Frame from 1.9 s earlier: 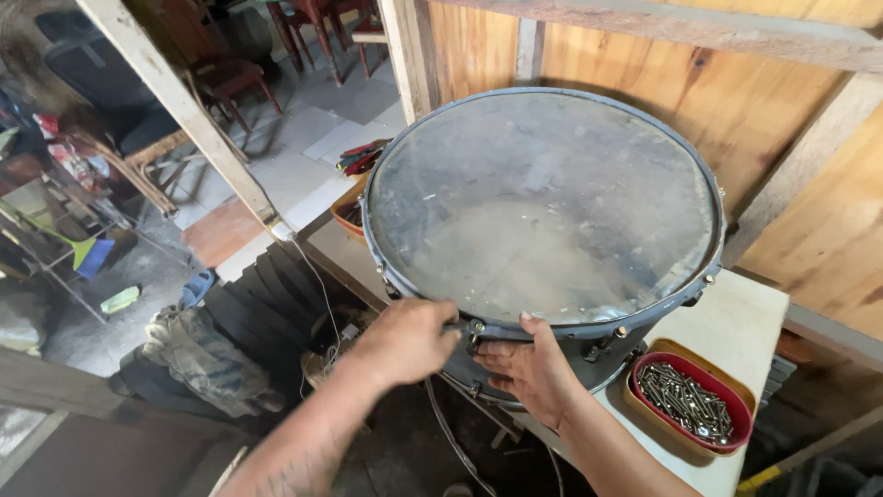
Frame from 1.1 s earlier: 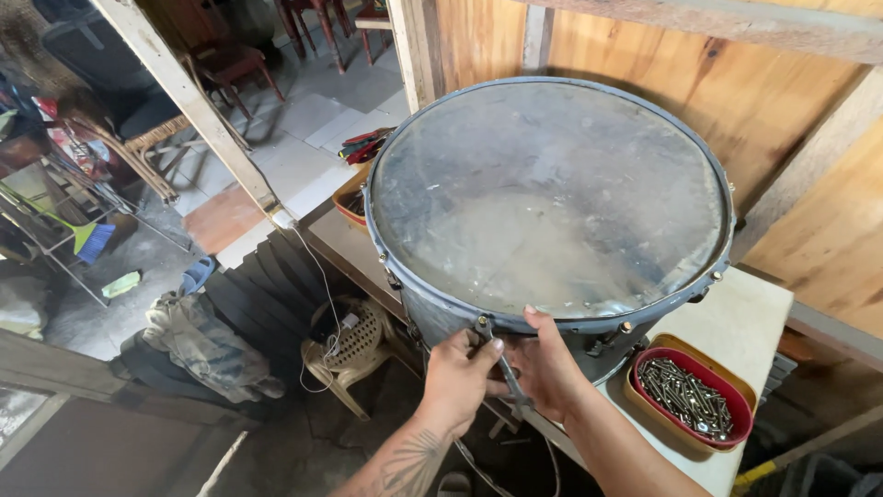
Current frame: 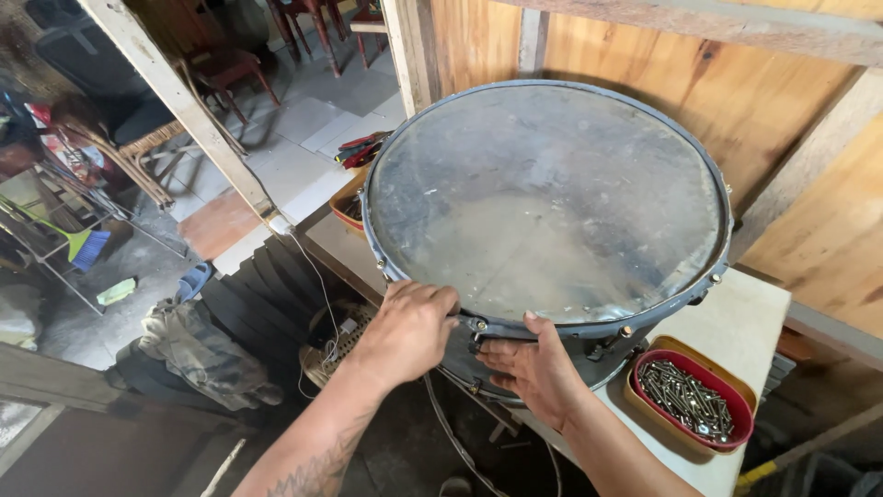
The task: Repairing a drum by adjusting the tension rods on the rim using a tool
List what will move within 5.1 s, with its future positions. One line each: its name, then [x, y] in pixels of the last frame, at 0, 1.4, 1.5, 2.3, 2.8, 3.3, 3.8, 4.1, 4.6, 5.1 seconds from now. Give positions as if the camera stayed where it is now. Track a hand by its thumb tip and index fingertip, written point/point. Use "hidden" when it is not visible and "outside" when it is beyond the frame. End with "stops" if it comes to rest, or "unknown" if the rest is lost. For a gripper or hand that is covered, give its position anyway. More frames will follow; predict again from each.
metal wrench: [455, 318] [503, 372] [507, 367] [511, 372] [509, 372] [452, 317] [460, 313] [459, 336] [459, 372] [503, 368]
left hand: [452, 323]/[452, 321] [501, 352]/[498, 351] [505, 349]/[500, 349] [505, 350]/[498, 355] [503, 348]/[498, 354] [447, 325]/[443, 312] [431, 323]/[438, 314] [444, 341]/[444, 314] [458, 356]/[462, 353] [494, 340]/[494, 348]

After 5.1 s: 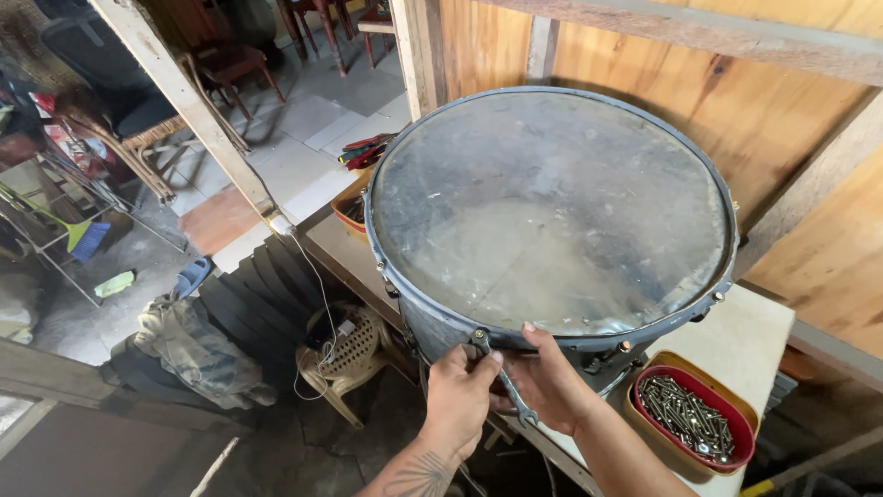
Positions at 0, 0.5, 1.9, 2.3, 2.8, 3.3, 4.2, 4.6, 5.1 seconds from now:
metal wrench: [506, 382] [453, 318] hidden [429, 365] [511, 375] [519, 372] [467, 329] [456, 328] [445, 350]
left hand: [498, 354]/[498, 362] [441, 328]/[448, 314] [415, 349]/[419, 321] [448, 363]/[451, 364] [503, 352]/[506, 353] [506, 349]/[498, 361] [454, 326]/[449, 318] [448, 334]/[446, 336] [450, 358]/[450, 340]
right hand: [524, 328]/[484, 346] [529, 327]/[474, 351] [531, 329]/[475, 352] [528, 327]/[471, 351] [541, 328]/[486, 344] [561, 331]/[501, 352] [536, 317]/[475, 351] [526, 320]/[475, 351] [527, 321]/[474, 353]

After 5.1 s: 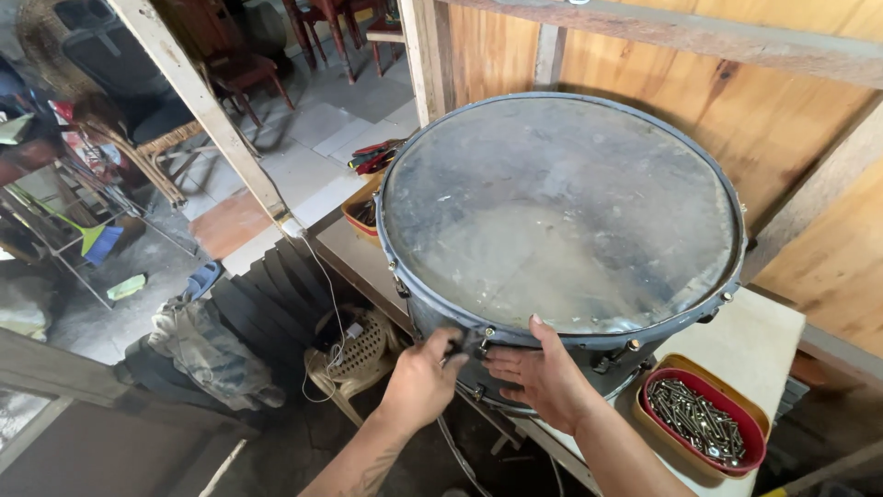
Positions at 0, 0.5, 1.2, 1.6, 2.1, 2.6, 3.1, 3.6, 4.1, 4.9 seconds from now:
metal wrench: [455, 348] [495, 381] [529, 365] [536, 355] [529, 367] [509, 378] [446, 323] [466, 323] [464, 318] [474, 323]
left hand: [460, 355]/[459, 338] [496, 355]/[501, 369] [514, 342]/[521, 347] [517, 336]/[520, 351] [516, 343]/[522, 361] [506, 348]/[505, 367] [460, 346]/[453, 336] [472, 329]/[456, 309] [445, 317]/[457, 311] [457, 323]/[456, 327]
right hand: [536, 319]/[483, 352] [531, 321]/[478, 352] [543, 317]/[536, 365] [578, 328]/[516, 357] [571, 331]/[502, 355] [560, 326]/[499, 341] [533, 319]/[486, 350] stops

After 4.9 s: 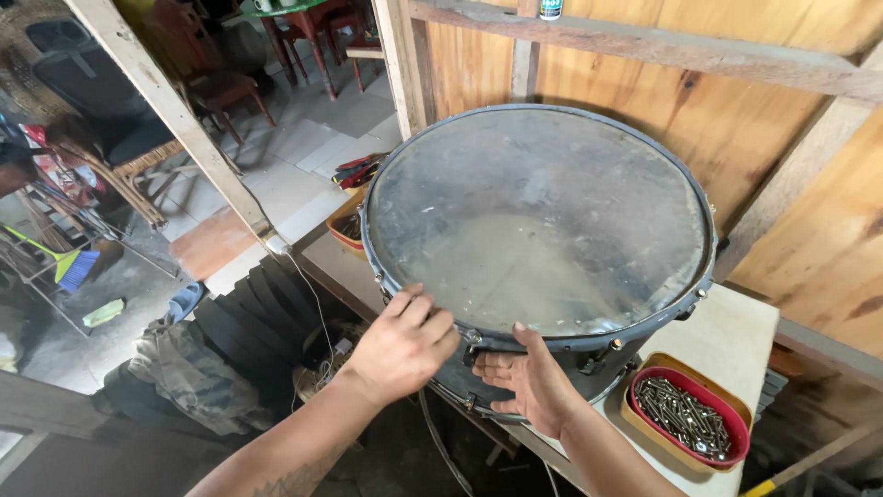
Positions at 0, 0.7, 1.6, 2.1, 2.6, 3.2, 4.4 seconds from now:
metal wrench: [459, 331] [454, 344] [443, 333] [446, 362] [495, 389] [521, 363] [486, 387]
left hand: [443, 332]/[442, 336] [447, 342]/[441, 345] [433, 336]/[430, 345] [450, 371]/[456, 361] [494, 367]/[497, 364] [506, 345]/[505, 354] [489, 368]/[483, 371]
right hand: [520, 328]/[475, 360] [521, 329]/[474, 361] [519, 328]/[474, 360] [518, 328]/[473, 359] [518, 328]/[466, 362] [548, 326]/[486, 360] [538, 329]/[473, 364]

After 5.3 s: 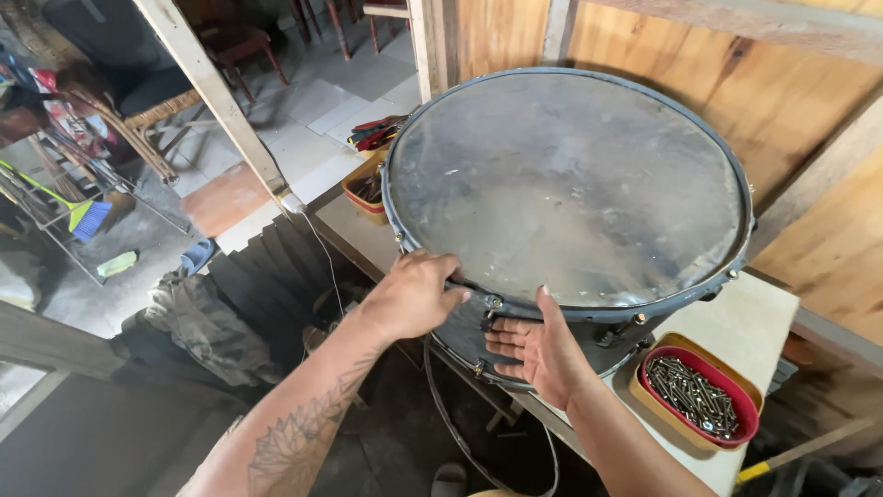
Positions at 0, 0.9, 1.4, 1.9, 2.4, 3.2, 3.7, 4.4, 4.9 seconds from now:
metal wrench: [462, 291] [384, 262] [400, 276] [402, 256] [369, 179] [464, 329] [441, 319] [551, 362] [552, 361]
large dark drum: [566, 213] [566, 213] [561, 188] [553, 195] [539, 207] [554, 210] [561, 212] stops
left hand: [468, 295]/[458, 288] [401, 258]/[389, 283] [436, 271]/[426, 292] [435, 258]/[427, 272] [383, 178]/[378, 201] [494, 332]/[479, 328] [448, 313]/[458, 331] [550, 329]/[549, 343] [547, 326]/[548, 336]
right hand: [545, 291]/[487, 324] [510, 285]/[467, 307] [681, 307]/[674, 303] [656, 315]/[669, 295] [585, 343]/[582, 342] [688, 296]/[690, 290] [626, 347]/[644, 331] [554, 329]/[561, 364] [594, 299]/[550, 342]

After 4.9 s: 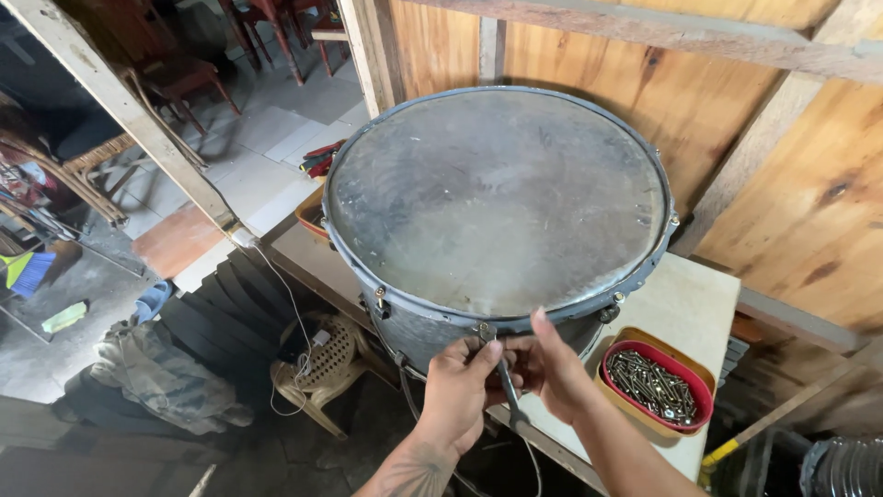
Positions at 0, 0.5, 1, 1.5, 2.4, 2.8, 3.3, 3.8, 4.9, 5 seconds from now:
metal wrench: [504, 376] [528, 352] [448, 322] [454, 311] [516, 373] [534, 356] [478, 377] [447, 328] [455, 313] [453, 314]
left hand: [496, 341]/[498, 351] [503, 327]/[506, 344] [454, 333]/[452, 319] [453, 312]/[452, 309] [508, 350]/[509, 354] [511, 336]/[515, 343] [484, 357]/[478, 364] [461, 334]/[461, 327] [454, 319]/[445, 302] [453, 322]/[440, 307]
right hand: [539, 309]/[503, 356] [530, 303]/[505, 336] [534, 304]/[500, 347] [533, 301]/[495, 342] [529, 303]/[489, 337] [527, 304]/[490, 346] stops

